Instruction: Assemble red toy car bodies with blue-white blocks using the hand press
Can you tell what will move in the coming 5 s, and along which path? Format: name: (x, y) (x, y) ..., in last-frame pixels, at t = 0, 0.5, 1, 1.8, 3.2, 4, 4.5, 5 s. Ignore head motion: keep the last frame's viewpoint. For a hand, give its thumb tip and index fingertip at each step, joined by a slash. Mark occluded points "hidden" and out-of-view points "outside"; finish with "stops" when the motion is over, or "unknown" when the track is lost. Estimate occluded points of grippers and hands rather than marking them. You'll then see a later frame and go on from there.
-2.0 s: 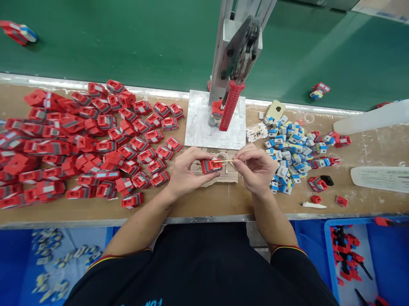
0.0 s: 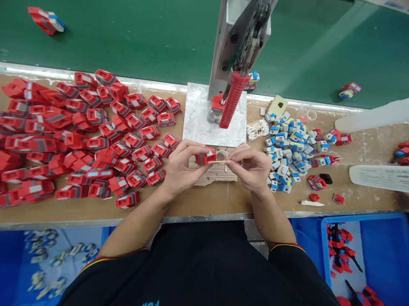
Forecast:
red toy car body: (205, 157) (204, 159) (209, 161) (210, 162) (207, 162) (206, 161) (203, 155) (196, 144)
thin glue stick: (219, 162) (224, 159) (222, 159) (223, 164) (225, 163) (225, 163) (227, 159) (232, 163)
left hand: (215, 162)/(211, 153) (213, 161)/(210, 152) (218, 167)/(214, 157) (219, 169)/(215, 158) (216, 167)/(214, 155) (215, 166)/(213, 155) (212, 163)/(205, 149) (200, 152)/(192, 137)
right hand: (224, 161)/(227, 165) (230, 157)/(234, 162) (228, 161)/(234, 165) (227, 164)/(232, 167) (230, 163)/(235, 166) (227, 163)/(231, 167) (226, 161)/(225, 163) (270, 152)/(267, 146)

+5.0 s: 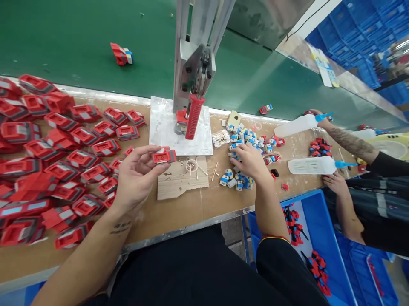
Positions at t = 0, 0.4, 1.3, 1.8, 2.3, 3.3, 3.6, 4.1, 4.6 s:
red toy car body: (164, 156) (170, 158) (174, 163) (171, 182) (167, 188) (176, 188) (179, 186) (178, 192) (176, 181)
blue-white block: (235, 153) (241, 148) (193, 165) (179, 185) (177, 195) (180, 205) (180, 202) (179, 208) (175, 195)
left hand: (169, 163)/(159, 150) (174, 167)/(168, 152) (174, 177)/(176, 154) (169, 172)/(188, 179) (175, 193)/(190, 186) (181, 218)/(165, 166) (187, 204)/(177, 175) (193, 218)/(180, 182) (181, 196)/(181, 175)
right hand: (233, 157)/(231, 152) (238, 152)/(237, 145) (185, 174)/(194, 158) (188, 184)/(162, 175) (184, 193)/(163, 185) (184, 216)/(181, 177) (173, 198)/(174, 170) (173, 213)/(174, 179) (203, 187)/(201, 158)

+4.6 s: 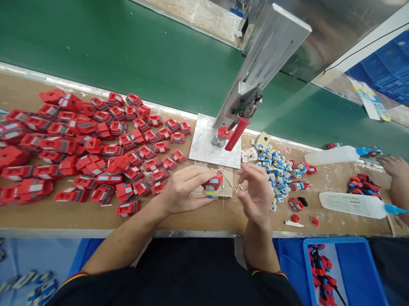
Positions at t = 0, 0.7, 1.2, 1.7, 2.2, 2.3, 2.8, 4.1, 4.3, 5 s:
red toy car body: (214, 181) (218, 139) (209, 142) (223, 175) (211, 145) (209, 138) (205, 133) (218, 132) (222, 132) (224, 130)
blue-white block: (212, 193) (216, 149) (207, 152) (220, 187) (219, 159) (219, 152) (219, 145) (223, 142) stops
assembled red and blue-white toy: (224, 134) (224, 134) (219, 136) (242, 164) (250, 175) (249, 176) (272, 165) (257, 142) (245, 149) (235, 153)
red press lever: (236, 134) (258, 140) (330, 5) (330, 5) (330, 5) (330, 5) (330, 5) (330, 5) (330, 5) (329, 2)
left hand: (215, 195)/(220, 177) (211, 155)/(222, 144) (204, 160)/(213, 144) (207, 201)/(229, 176) (209, 168)/(206, 141) (211, 161)/(202, 135) (209, 148)/(198, 131) (220, 145)/(217, 127) (221, 143)/(222, 127) (221, 141)/(225, 125)
right hand: (238, 191)/(239, 166) (255, 185)/(254, 154) (322, 107)/(356, 46) (233, 175)/(244, 165) (243, 184)/(256, 194) (241, 186)/(253, 194) (273, 173)/(271, 166) (256, 142)/(254, 137) (243, 149)/(241, 145) (316, 25)/outside

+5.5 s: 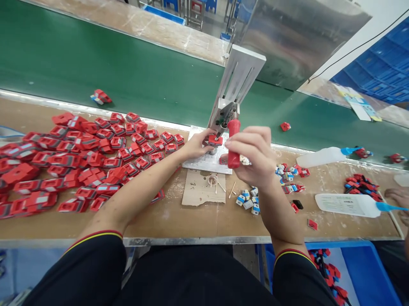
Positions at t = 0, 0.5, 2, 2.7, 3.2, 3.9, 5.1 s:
assembled red and blue-white toy: (224, 160) hidden hidden (246, 184) (222, 213) (222, 226) (238, 233)
red press lever: (234, 143) (229, 147) (222, 142) stops
left hand: (213, 148)/(217, 136) (214, 148)/(218, 136) (214, 149)/(217, 140) (200, 201)/(205, 185) (220, 228)/(220, 200) (217, 246)/(221, 214) (247, 246)/(245, 227)
right hand: (228, 152)/(220, 146) (227, 154)/(229, 143) (224, 155)/(224, 146) (246, 186)/(248, 180) (220, 231)/(227, 202) (218, 256)/(223, 212) (258, 213)/(242, 228)

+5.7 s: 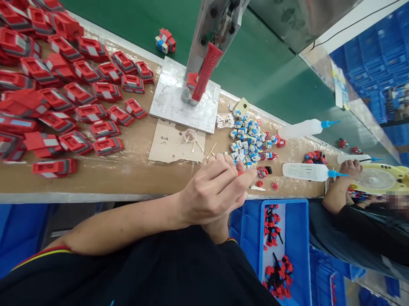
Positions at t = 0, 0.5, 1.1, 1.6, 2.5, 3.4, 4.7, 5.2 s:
assembled red and blue-white toy: (218, 192) (223, 194) (210, 220) (226, 225) (239, 206) (207, 163) (192, 175) (192, 173)
left hand: (240, 177)/(259, 169) (233, 204)/(239, 176) (211, 246)/(213, 204) (229, 251)/(225, 216) (247, 232)/(246, 198) (224, 174)/(209, 154) (178, 172)/(198, 157) (199, 168)/(201, 156)

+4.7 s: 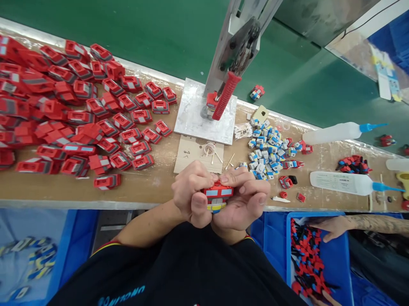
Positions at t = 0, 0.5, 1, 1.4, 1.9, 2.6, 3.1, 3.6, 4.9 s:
red toy car body: (212, 99) (212, 99) (212, 99) (212, 99) (212, 99) (212, 99) (211, 98) (210, 98) (229, 168)
blue-white block: (210, 110) (210, 110) (210, 110) (210, 110) (210, 110) (210, 110) (208, 110) (207, 110) (225, 185)
assembled red and blue-white toy: (217, 197) (218, 193) (185, 179) (188, 183) (192, 174) (187, 109) hidden hidden (191, 101)
left hand: (206, 197)/(221, 177) (223, 189)/(223, 174) (147, 173)/(189, 173) (155, 181)/(194, 174) (194, 201)/(193, 163) (190, 122)/(190, 101) (212, 110)/(218, 96) (212, 113)/(211, 102) (221, 202)/(231, 158)

